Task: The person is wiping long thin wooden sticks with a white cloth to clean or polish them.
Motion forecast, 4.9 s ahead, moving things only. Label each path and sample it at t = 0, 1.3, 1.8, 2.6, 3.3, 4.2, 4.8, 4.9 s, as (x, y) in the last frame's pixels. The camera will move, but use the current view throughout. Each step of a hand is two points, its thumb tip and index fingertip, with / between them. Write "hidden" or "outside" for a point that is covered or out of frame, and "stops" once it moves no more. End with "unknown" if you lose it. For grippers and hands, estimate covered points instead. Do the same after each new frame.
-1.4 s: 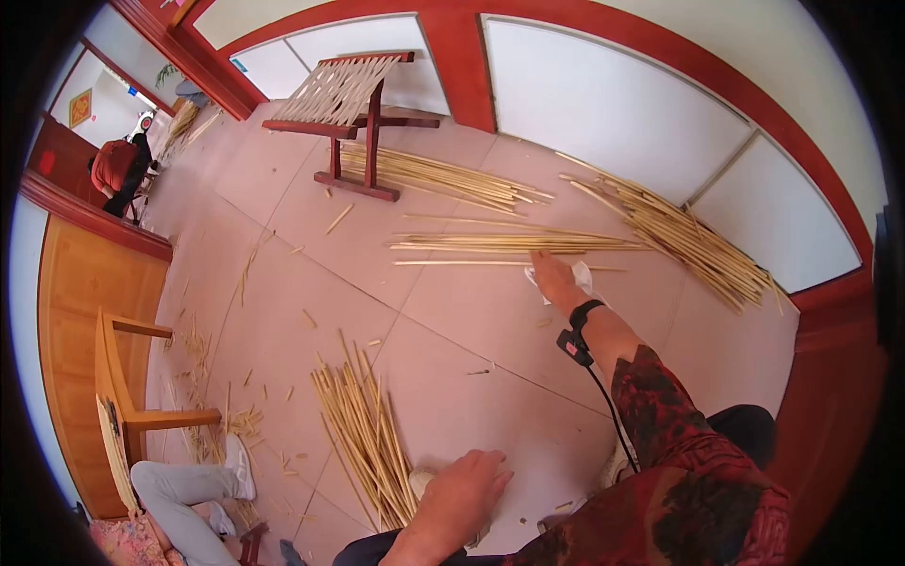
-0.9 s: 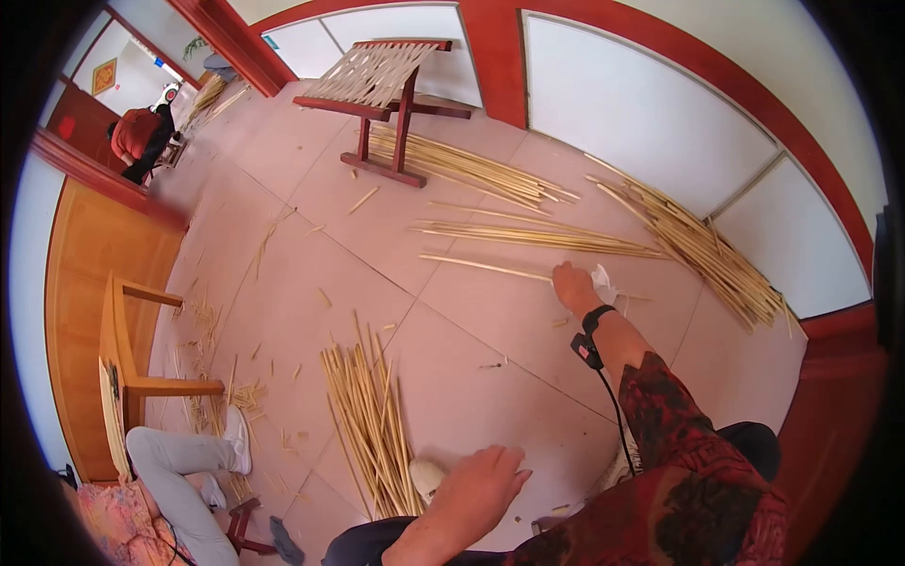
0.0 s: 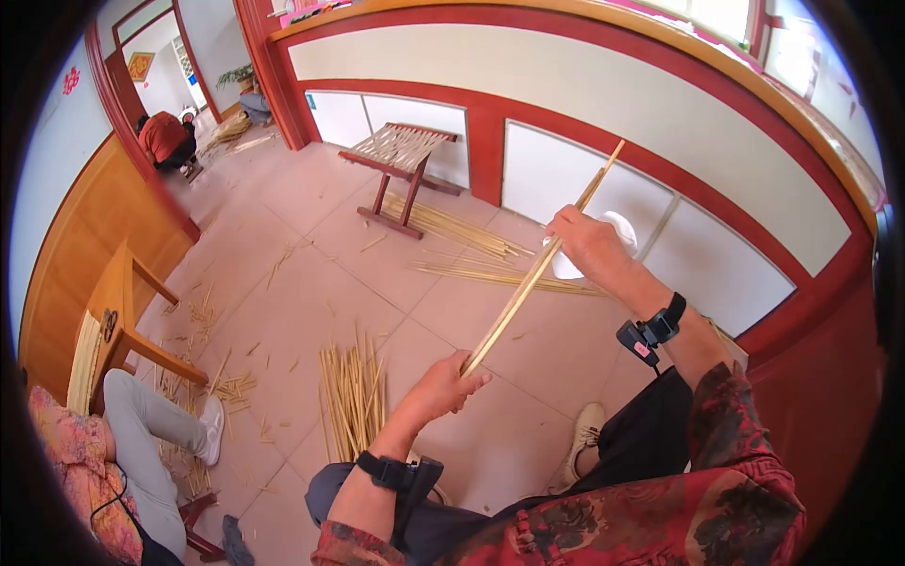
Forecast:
white cloth: (611, 238) (497, 317) (475, 354) (557, 322) (514, 339) (543, 299) (630, 239) (619, 235)
pair of long thin wooden sticks: (537, 269) (473, 237) (464, 215) (448, 242) (518, 279) (576, 252) (585, 299) (581, 298)
left hand: (487, 379)/(475, 381) (490, 307)/(490, 301) (472, 310)/(480, 303) (467, 306)/(466, 306) (512, 346)/(514, 345) (534, 350)/(530, 361) (502, 387)/(498, 398) (512, 384)/(506, 395)
right hand: (566, 244)/(558, 238) (510, 314)/(505, 317) (520, 316)/(497, 306) (579, 273)/(555, 278) (516, 322)/(508, 310) (568, 264)/(552, 267) (654, 215)/(639, 209) (640, 219)/(625, 213)

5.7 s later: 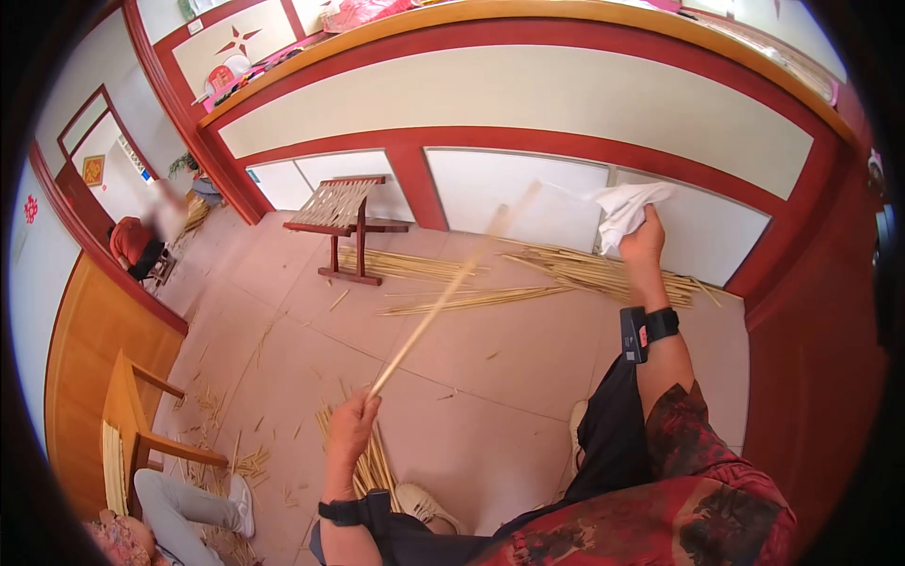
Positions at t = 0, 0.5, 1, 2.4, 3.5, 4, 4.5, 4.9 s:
white cloth: (625, 211) (471, 312) (463, 338) (454, 357) (491, 319) (465, 360) (457, 356) (467, 353)
pair of long thin wooden sticks: (434, 311) (446, 255) (481, 272) (448, 286) (433, 291) (479, 302) (481, 283) (482, 285)
left hand: (380, 403)/(373, 402) (424, 369)/(435, 363) (472, 384)/(481, 379) (454, 373)/(456, 383) (427, 390)/(424, 391) (442, 393)/(438, 365) (464, 385)/(472, 395) (469, 386)/(471, 388)
right hand: (646, 201)/(638, 190) (488, 296)/(464, 296) (474, 307)/(463, 309) (455, 335)/(443, 333) (497, 285)/(486, 286) (464, 336)/(460, 331) (468, 332)/(456, 334) (480, 330)/(469, 331)

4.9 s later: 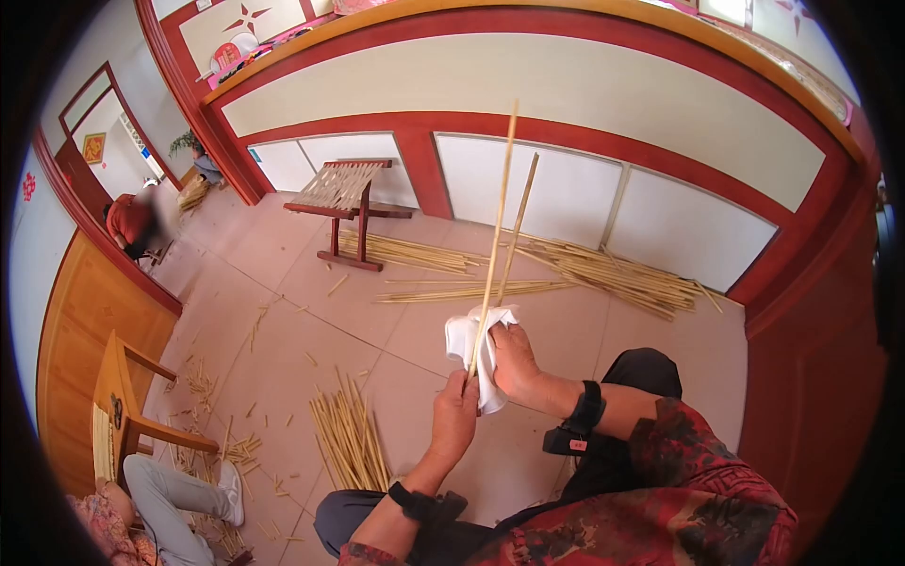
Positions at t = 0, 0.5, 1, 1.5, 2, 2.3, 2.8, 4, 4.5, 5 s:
white cloth: (474, 347) (574, 248) (532, 272) (475, 349) (539, 270) (614, 215) (549, 253) (461, 367) (540, 282) (468, 334)
pair of long thin wooden sticks: (493, 276) (526, 291) (457, 280) (492, 277) (535, 291) (533, 321) (469, 283) (444, 385) (392, 372) (415, 325)
left hand: (475, 381)/(477, 382) (449, 398)/(445, 399) (450, 379)/(453, 383) (483, 382)/(493, 394) (486, 392)/(491, 401) (449, 414)/(450, 419) (453, 386)/(465, 396) (441, 397)/(432, 394) (363, 412)/(357, 411) (424, 368)/(436, 367)
right hand: (489, 323)/(477, 323) (592, 208)/(583, 209) (552, 240)/(532, 236) (479, 335)/(468, 340) (555, 234)/(547, 236) (638, 194)/(631, 191) (570, 215)/(550, 212) (482, 373)/(480, 369) (548, 281)/(545, 275) (484, 311)/(464, 310)

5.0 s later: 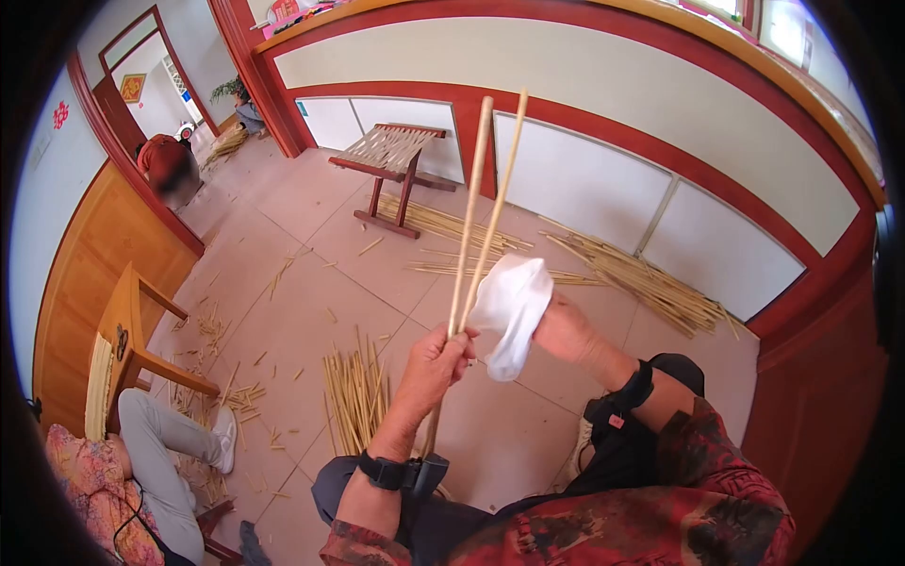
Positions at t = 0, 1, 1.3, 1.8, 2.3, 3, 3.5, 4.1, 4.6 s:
white cloth: (512, 308) (588, 259) (662, 227) (522, 321) (536, 297) (518, 315) (632, 244) (504, 322) (569, 273)
pair of long thin wooden sticks: (462, 290) (540, 316) (485, 313) (510, 312) (522, 317) (524, 307) (520, 326) (518, 312) (548, 324)
left hand: (465, 335)/(476, 336) (511, 364)/(508, 364) (465, 361)/(462, 358) (496, 351)/(495, 338) (504, 363)/(512, 366) (521, 358)/(520, 365) (474, 377)/(475, 376) (503, 358)/(509, 369) (521, 368)/(520, 381)
right hand: (532, 287)/(510, 284) (614, 224)/(602, 222) (694, 207)/(686, 202) (528, 293)/(512, 291) (549, 270)/(535, 268) (529, 306)/(516, 301) (662, 213)/(653, 210) (525, 305)/(508, 306) (594, 237)/(584, 231)

